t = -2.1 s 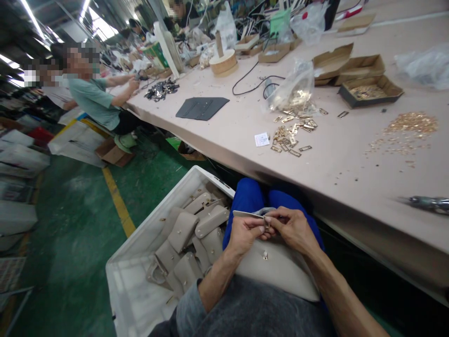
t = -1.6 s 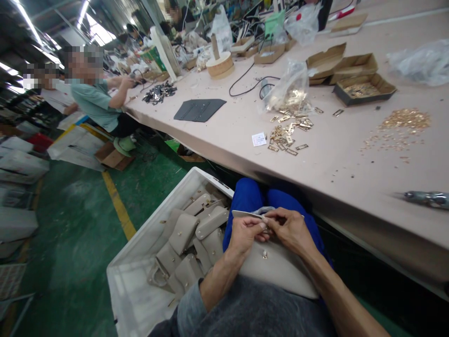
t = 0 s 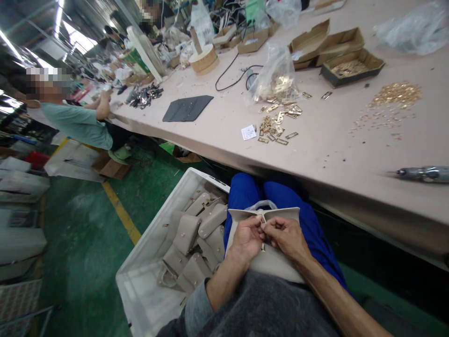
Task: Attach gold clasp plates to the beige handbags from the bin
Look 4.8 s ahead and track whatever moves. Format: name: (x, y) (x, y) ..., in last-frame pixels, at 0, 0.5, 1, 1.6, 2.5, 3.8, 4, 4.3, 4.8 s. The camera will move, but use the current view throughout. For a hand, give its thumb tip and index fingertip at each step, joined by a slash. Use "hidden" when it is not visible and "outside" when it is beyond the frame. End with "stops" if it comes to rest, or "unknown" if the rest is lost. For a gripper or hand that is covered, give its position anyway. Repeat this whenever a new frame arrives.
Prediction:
beige handbag: (267, 249) (267, 249) (266, 249) (268, 249) (271, 251) (268, 251) (266, 245) (261, 227) (262, 223)
left hand: (263, 217)/(260, 218) (265, 218)/(261, 222) (265, 219)/(261, 223) (266, 218)/(261, 221) (263, 213)/(261, 207) (266, 204)/(265, 201) (265, 200)/(264, 201) (262, 199)/(262, 199) (257, 197)/(258, 199)
right hand: (263, 226)/(264, 232) (262, 226)/(268, 231) (263, 229)/(271, 228) (263, 228)/(268, 225) (263, 202)/(264, 208) (261, 196)/(262, 201) (261, 193)/(261, 199) (262, 188)/(261, 196) (296, 133)/(291, 126)

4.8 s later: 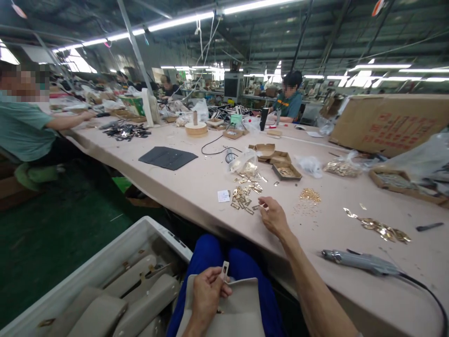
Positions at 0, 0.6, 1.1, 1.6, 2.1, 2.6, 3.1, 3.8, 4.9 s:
beige handbag: (228, 311) (227, 317) (227, 318) (226, 320) (227, 320) outside outside outside outside
gold slotted clasp plate: (249, 211) (249, 211) (250, 211) (253, 212) (249, 216) (243, 227) (226, 271) (226, 277) (227, 277)
left hand: (227, 270)/(226, 272) (226, 272)/(224, 273) (227, 271)/(225, 273) (227, 272)/(225, 273) (227, 271)/(225, 273) (227, 274)/(226, 274) (227, 274)/(232, 272) (227, 279)/(232, 274) (230, 280)/(233, 275)
right hand: (261, 209)/(258, 202) (259, 207)/(258, 204) (251, 212)/(252, 208) (255, 213)/(252, 212) (252, 219)/(253, 218) (242, 234)/(241, 231) (226, 265)/(226, 264) stops

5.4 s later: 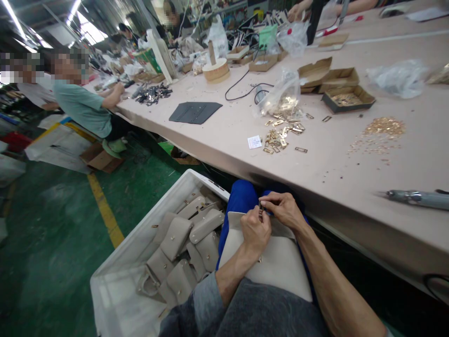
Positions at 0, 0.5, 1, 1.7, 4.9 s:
gray electric screwdriver: (422, 198) (422, 198) (422, 198) (422, 198) outside
right hand: (262, 202)/(258, 202) (263, 206)/(256, 203) (261, 204)/(257, 203) (271, 203)/(266, 199) outside

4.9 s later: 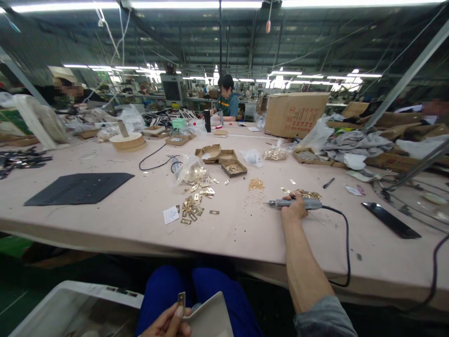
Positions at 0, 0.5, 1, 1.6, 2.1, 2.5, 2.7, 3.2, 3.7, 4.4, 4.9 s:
gray electric screwdriver: (296, 203) (295, 203) (299, 208) (248, 277) (232, 289) (228, 291) (226, 294) (218, 309) (216, 301) stops
right hand: (296, 192)/(299, 199) (295, 191)/(298, 198) (300, 194)/(302, 199) (227, 268)/(234, 269) (204, 281)/(210, 287) (200, 283)/(206, 290) (194, 291)/(199, 299) (179, 318)/(185, 313) (177, 314)/(185, 309) (177, 309)/(184, 314) (173, 310)/(186, 306)

